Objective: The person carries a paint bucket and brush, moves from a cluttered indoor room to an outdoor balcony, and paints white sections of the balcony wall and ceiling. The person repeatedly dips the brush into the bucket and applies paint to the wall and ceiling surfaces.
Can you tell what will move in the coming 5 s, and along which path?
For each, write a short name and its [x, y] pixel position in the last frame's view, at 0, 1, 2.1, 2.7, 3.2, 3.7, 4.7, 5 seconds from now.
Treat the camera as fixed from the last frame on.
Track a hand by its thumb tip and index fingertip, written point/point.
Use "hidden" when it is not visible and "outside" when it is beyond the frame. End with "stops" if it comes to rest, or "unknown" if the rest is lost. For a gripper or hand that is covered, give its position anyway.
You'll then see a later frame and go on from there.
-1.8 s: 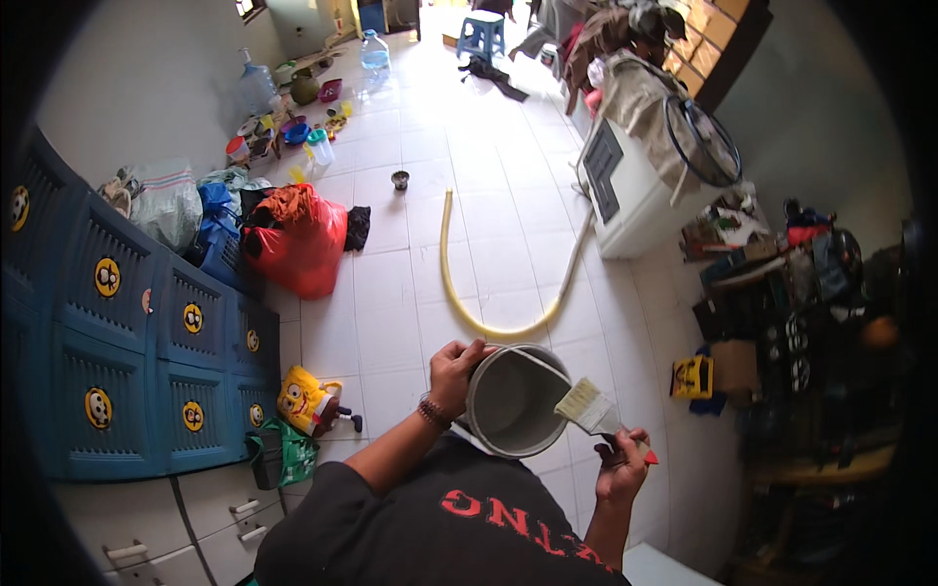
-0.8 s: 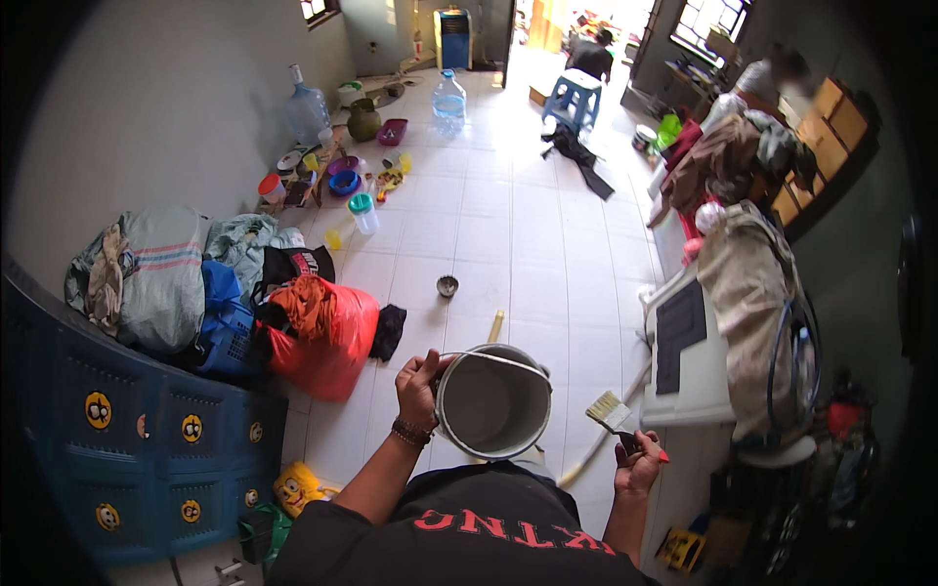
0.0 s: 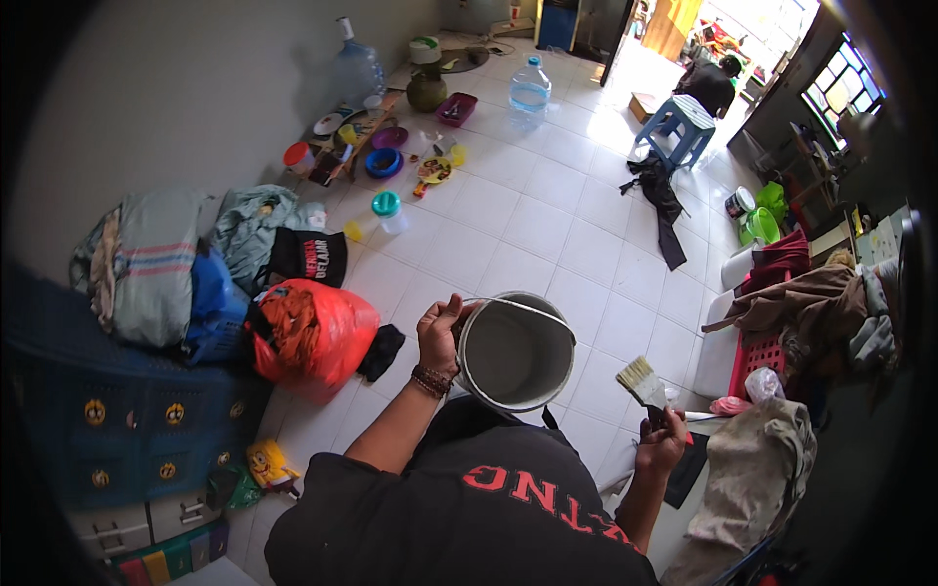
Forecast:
grey paint bucket: [516, 352] [607, 129] [686, 72] [724, 91] [748, 109] [754, 124] [750, 114] [750, 115]
paintbrush with red-tipped handle: [652, 394] [705, 183] [759, 110] [773, 117] [795, 169] [784, 183] [732, 242] [726, 253]
left hand: [453, 296]/[459, 310] [573, 78]/[585, 96] [685, 47]/[685, 53] [714, 61]/[718, 71] [736, 74]/[742, 87] [744, 91]/[745, 99] [738, 81]/[742, 93] [738, 83]/[742, 94]
right hand: [670, 411]/[677, 406] [714, 190]/[718, 197] [759, 113]/[761, 112] [769, 116]/[772, 117] [792, 168]/[795, 171] [783, 183]/[784, 186] [732, 241]/[735, 244] [731, 252]/[733, 255]

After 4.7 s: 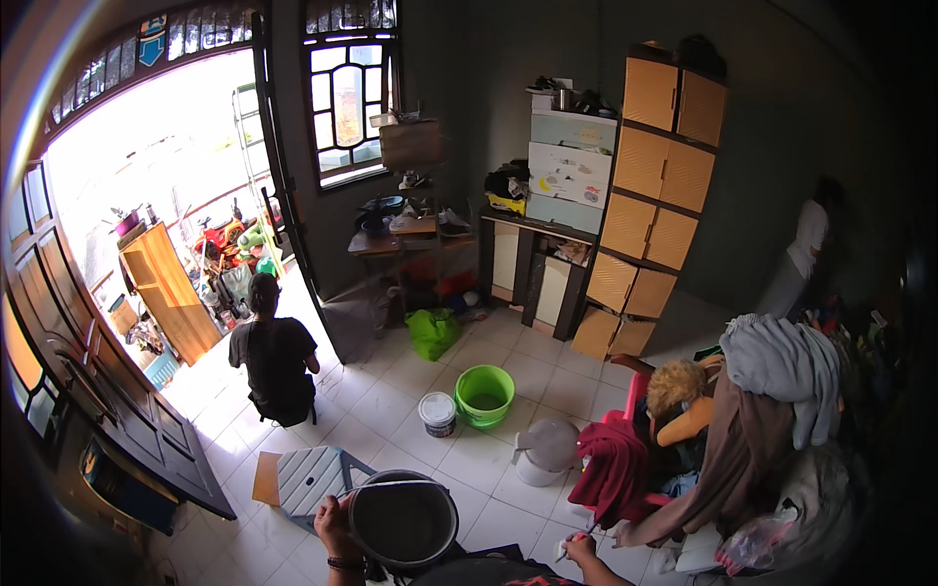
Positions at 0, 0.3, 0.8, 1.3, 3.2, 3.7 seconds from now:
grey paint bucket: [403, 519] [405, 519] [400, 514] [353, 552] [150, 479] [133, 399]
paintbrush with red-tipped handle: [564, 549] [580, 564] [575, 559] hidden [312, 481] [267, 451]
left hand: [318, 496]/[345, 496] [323, 498]/[347, 496] [321, 492]/[344, 495] [277, 546]/[295, 543] [123, 481]/[130, 482] [123, 391]/[125, 399]
right hand: [562, 547]/[567, 543] [578, 554]/[583, 551] [574, 550]/[580, 546] [568, 531]/[571, 532] [312, 478]/[314, 474] [267, 450]/[269, 448]

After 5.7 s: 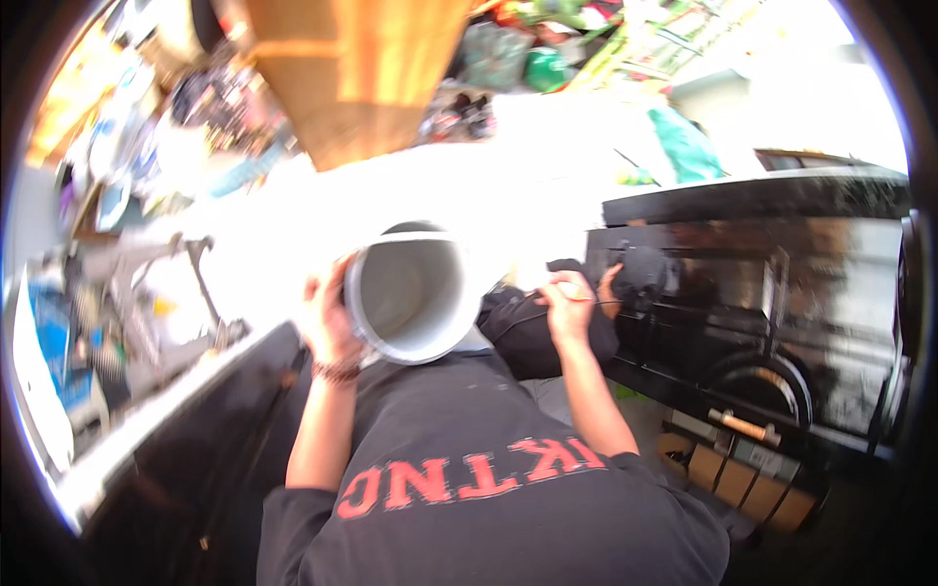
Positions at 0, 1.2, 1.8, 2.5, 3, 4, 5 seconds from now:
grey paint bucket: [412, 293] [379, 112] [412, 95] [659, 73] [703, 76] [750, 75] [752, 83]
paintbrush with red-tipped handle: [545, 287] [531, 170] [558, 131] [705, 106] [713, 95] [749, 85] [747, 95]
left hand: [336, 267]/[341, 267] [305, 66]/[321, 77] [345, 49]/[347, 66] [640, 25]/[634, 34] [695, 47]/[689, 50] [746, 58]/[742, 60] [748, 70]/[745, 71]
right hand: [543, 284]/[550, 277] [530, 172]/[535, 174] [560, 133]/[562, 135] [711, 113]/[711, 117] [714, 98]/[715, 102] [747, 83]/[748, 85] [747, 93]/[748, 97]

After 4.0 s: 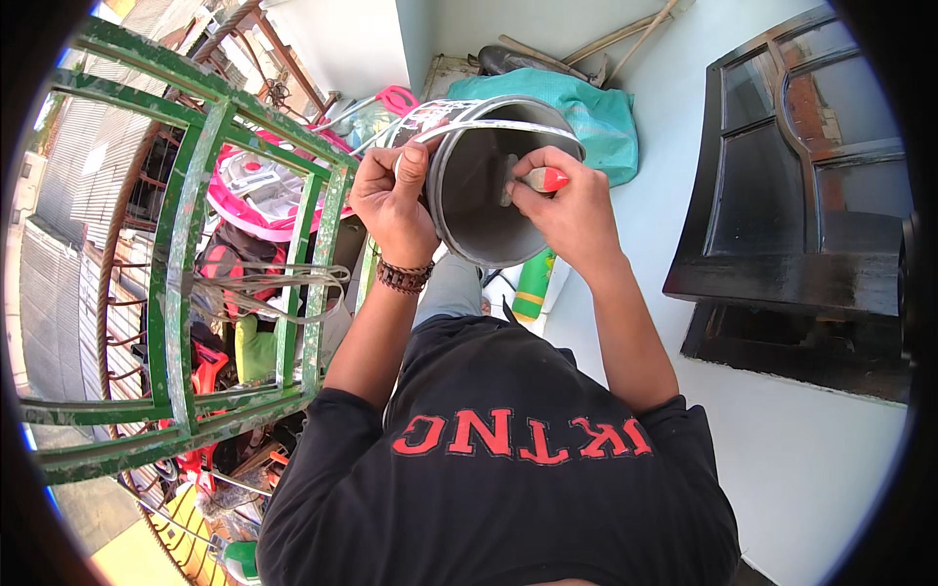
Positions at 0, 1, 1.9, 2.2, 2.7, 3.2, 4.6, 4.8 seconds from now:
grey paint bucket: [495, 180] [489, 13] outside outside outside outside [472, 74] [469, 77]
paintbrush with red-tipped handle: [528, 180] [515, 41] [560, 20] [560, 16] [550, 13] [520, 5] [498, 21] [487, 36]
left hand: [407, 149]/[414, 166] [444, 1]/[445, 14] outside outside outside outside [432, 63]/[436, 72] [428, 66]/[433, 75]
right hand: [519, 194]/[524, 183] [512, 37]/[522, 37] [556, 14]/[562, 17] [561, 12]/[565, 15] [551, 10]/[556, 13] outside/[537, 3] [493, 35]/[490, 31] [489, 45]/[486, 42]

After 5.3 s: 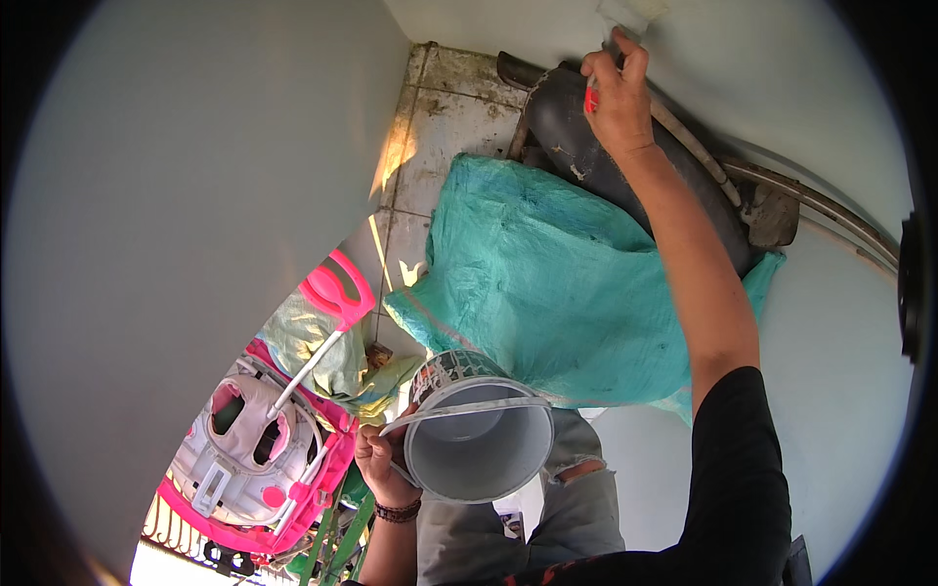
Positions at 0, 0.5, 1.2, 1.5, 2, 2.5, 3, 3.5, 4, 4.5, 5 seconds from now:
grey paint bucket: [475, 432] [499, 456] [492, 477] [489, 475] [520, 495] [600, 570] outside [640, 583] [643, 554] [582, 540] [512, 537]
paintbrush with red-tipped handle: [616, 32] [581, 305] [629, 432] [620, 442] [634, 452] [648, 462] [605, 498] hidden hidden hidden [574, 506]
left hand: [371, 440]/[381, 431] [425, 457]/[426, 460] [419, 475]/[421, 477] [407, 475]/[413, 479] [427, 490]/[432, 490] outside/[496, 583] outside outside/[622, 572] outside/[618, 514] [457, 577]/[540, 484] [313, 556]/[461, 494]
right hand: [592, 92]/[587, 73] [589, 322]/[597, 322] [655, 450]/[647, 437] [651, 455]/[639, 445] [661, 467]/[653, 454] [651, 468]/[652, 461] [615, 495]/[613, 489] [613, 518]/[612, 509] [614, 524]/[613, 514] [576, 515]/[579, 506] [582, 506]/[584, 495]

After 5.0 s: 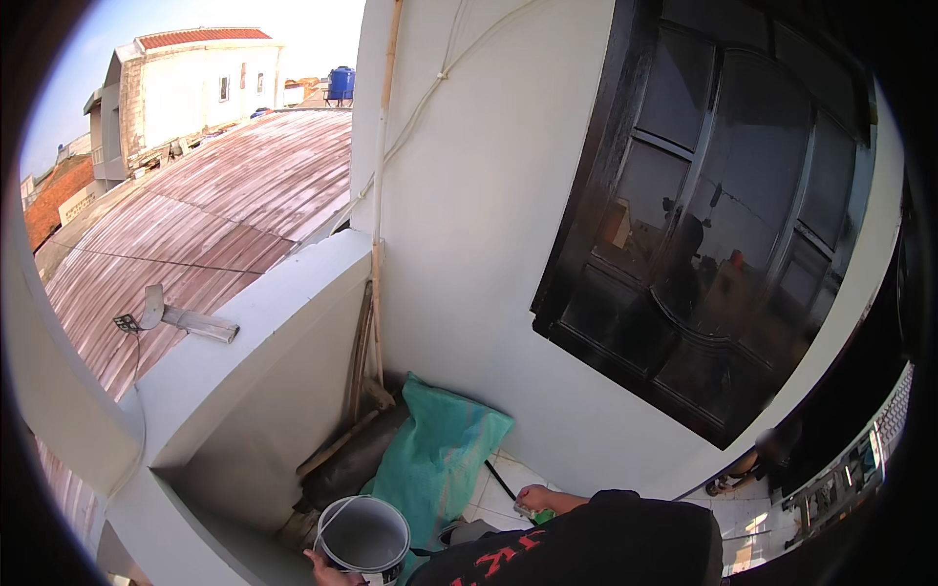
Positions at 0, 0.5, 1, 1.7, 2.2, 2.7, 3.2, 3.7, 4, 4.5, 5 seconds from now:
grey paint bucket: [363, 538] [365, 537] [374, 537] [380, 538] [391, 532] [387, 538] [379, 539] [373, 536] [372, 534] [379, 548] [438, 569]
paintbrush with red-tipped handle: [523, 507] [528, 509] [529, 512] [524, 510] [540, 512] [534, 511] [522, 511] hidden hidden hidden [459, 447]
left hand: [305, 547]/[324, 536] [302, 551]/[325, 540] [308, 549]/[333, 540] [316, 547]/[342, 537] [328, 546]/[347, 544] [326, 551]/[342, 553] [317, 555]/[335, 554] [316, 549]/[331, 549] [318, 543]/[333, 550] [329, 565]/[345, 570] outside
right hand: [517, 503]/[516, 502] [524, 506]/[525, 508] [523, 517]/[524, 516] [522, 515]/[523, 515] [537, 512]/[537, 511] [531, 510]/[529, 508] [521, 506]/[519, 506] [521, 503]/[518, 506] [523, 492]/[522, 494] [496, 457]/[493, 459] [456, 445]/[453, 447]

